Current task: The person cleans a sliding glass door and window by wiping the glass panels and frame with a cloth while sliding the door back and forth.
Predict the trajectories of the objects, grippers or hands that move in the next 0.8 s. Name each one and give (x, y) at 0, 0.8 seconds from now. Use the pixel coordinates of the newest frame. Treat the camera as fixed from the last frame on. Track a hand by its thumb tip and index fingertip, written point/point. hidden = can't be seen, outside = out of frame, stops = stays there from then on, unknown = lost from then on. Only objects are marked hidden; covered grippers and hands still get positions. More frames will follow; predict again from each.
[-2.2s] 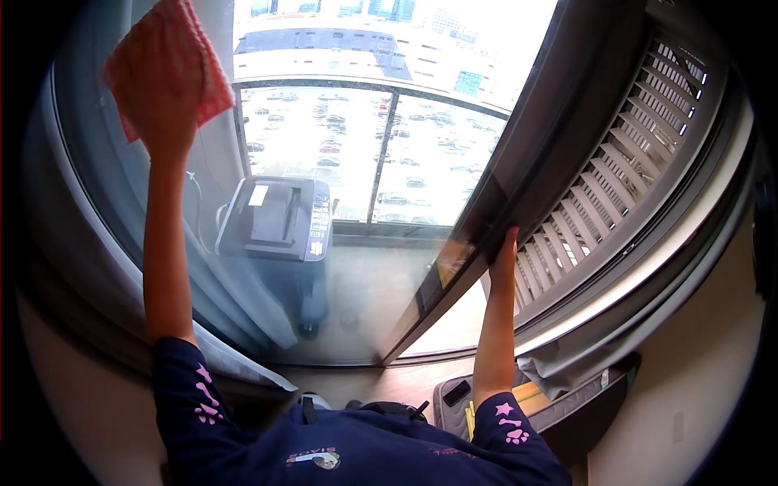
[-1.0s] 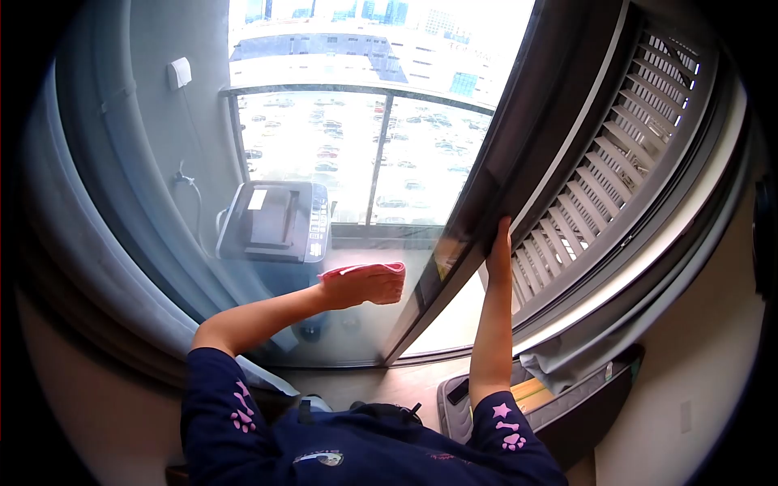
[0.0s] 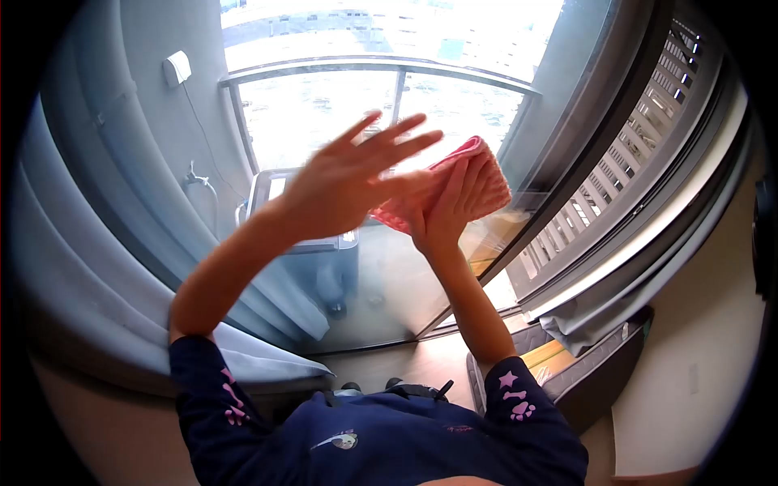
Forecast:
pink checked cloth: (447, 186) (224, 179)
dark-framed sliding glass door: (346, 176) (284, 202)
right hand: (396, 202)/(460, 158) (210, 213)/(179, 180)

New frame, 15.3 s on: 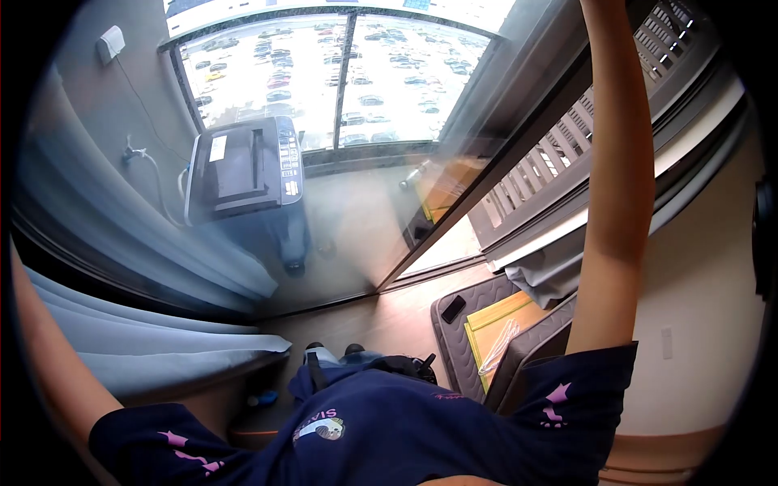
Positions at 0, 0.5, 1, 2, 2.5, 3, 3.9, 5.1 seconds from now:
pink checked cloth: hidden hidden (514, 7) (424, 172) (418, 194) (278, 212) (278, 202) (61, 284)
dark-framed sliding glass door: (304, 164) (304, 164) (292, 161) (254, 152) stops

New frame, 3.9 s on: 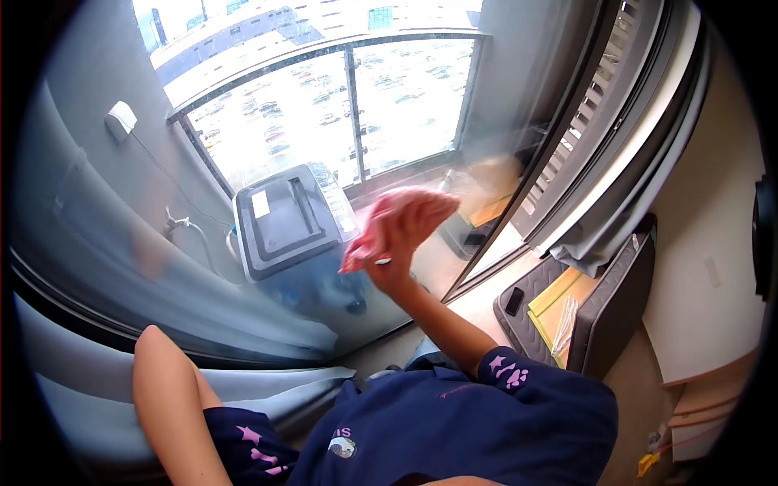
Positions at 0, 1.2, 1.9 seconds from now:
pink checked cloth: (396, 226) (164, 357) (270, 316)
left hand: outside (175, 326)/(152, 318) (292, 306)/(273, 302)
right hand: (362, 241)/(383, 209) (484, 265)/(464, 243) (452, 288)/(452, 268)

